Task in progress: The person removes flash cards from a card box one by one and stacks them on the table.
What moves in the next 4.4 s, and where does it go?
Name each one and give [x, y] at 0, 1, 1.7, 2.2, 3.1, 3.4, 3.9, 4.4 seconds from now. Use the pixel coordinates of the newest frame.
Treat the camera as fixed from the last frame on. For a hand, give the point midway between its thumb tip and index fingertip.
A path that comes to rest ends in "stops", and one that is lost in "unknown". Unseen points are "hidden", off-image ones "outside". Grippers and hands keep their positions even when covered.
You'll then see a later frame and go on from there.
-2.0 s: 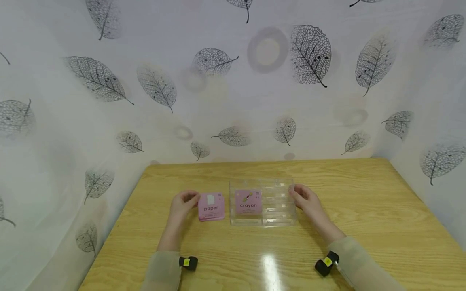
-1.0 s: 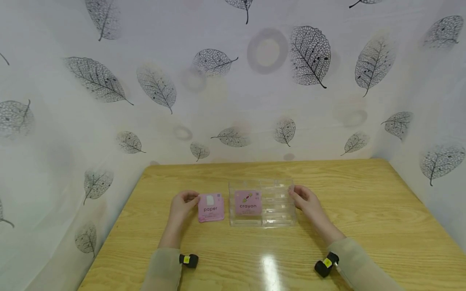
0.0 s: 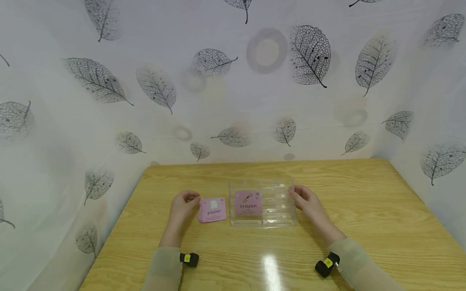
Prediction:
left hand: [198, 198] [198, 195] [203, 192] [206, 191] [214, 191] [218, 191] [220, 192] [222, 194]

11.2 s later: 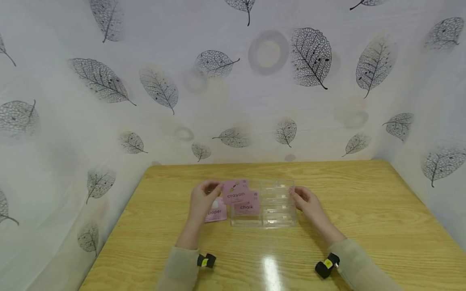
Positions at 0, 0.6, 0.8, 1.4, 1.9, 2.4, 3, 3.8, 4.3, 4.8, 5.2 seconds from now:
pink "crayon" flash card: [235, 192] [230, 191] [228, 191] [223, 191] [216, 192] [212, 195] [210, 200] [213, 204] stops
left hand: [222, 186] [216, 185] [214, 185] [209, 185] [202, 186] [198, 189] [197, 193] [201, 197] stops

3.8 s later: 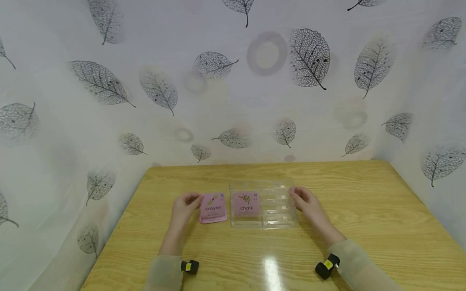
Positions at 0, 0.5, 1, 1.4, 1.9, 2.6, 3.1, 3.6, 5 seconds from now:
pink "crayon" flash card: [213, 205] [214, 205] [215, 206] [214, 206] [214, 206] [220, 212] stops
left hand: [201, 198] [201, 199] [201, 199] [200, 199] [200, 200] [199, 198] [201, 196] [204, 195] [218, 194]

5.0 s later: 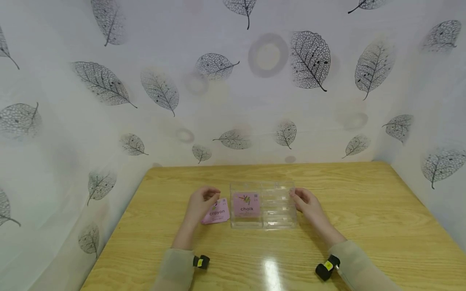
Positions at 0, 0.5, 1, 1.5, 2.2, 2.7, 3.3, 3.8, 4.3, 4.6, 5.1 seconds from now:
pink "chalk" flash card: [247, 205] [247, 205] [247, 205] [247, 205] [247, 205] [247, 205] [246, 204] [244, 200] [243, 197] [241, 194] [235, 191]
left hand: [219, 195] [224, 194] [227, 194] [230, 195] [234, 195] [234, 197] [234, 196] [233, 193] [230, 190] [228, 188] [222, 185]

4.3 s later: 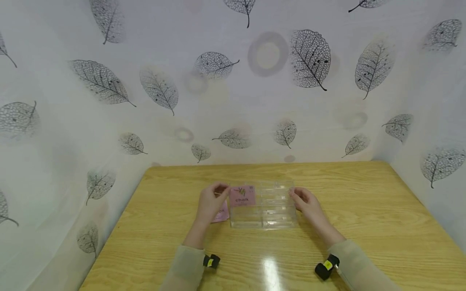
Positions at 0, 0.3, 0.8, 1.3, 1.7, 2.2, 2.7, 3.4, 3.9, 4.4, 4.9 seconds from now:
pink "chalk" flash card: [242, 196] [241, 194] [235, 191] [230, 189] [225, 190] [219, 195] [214, 197] [213, 202] [214, 205] stops
left hand: [230, 189] [228, 187] [222, 185] [216, 184] [213, 184] [207, 188] [202, 189] [201, 195] stops

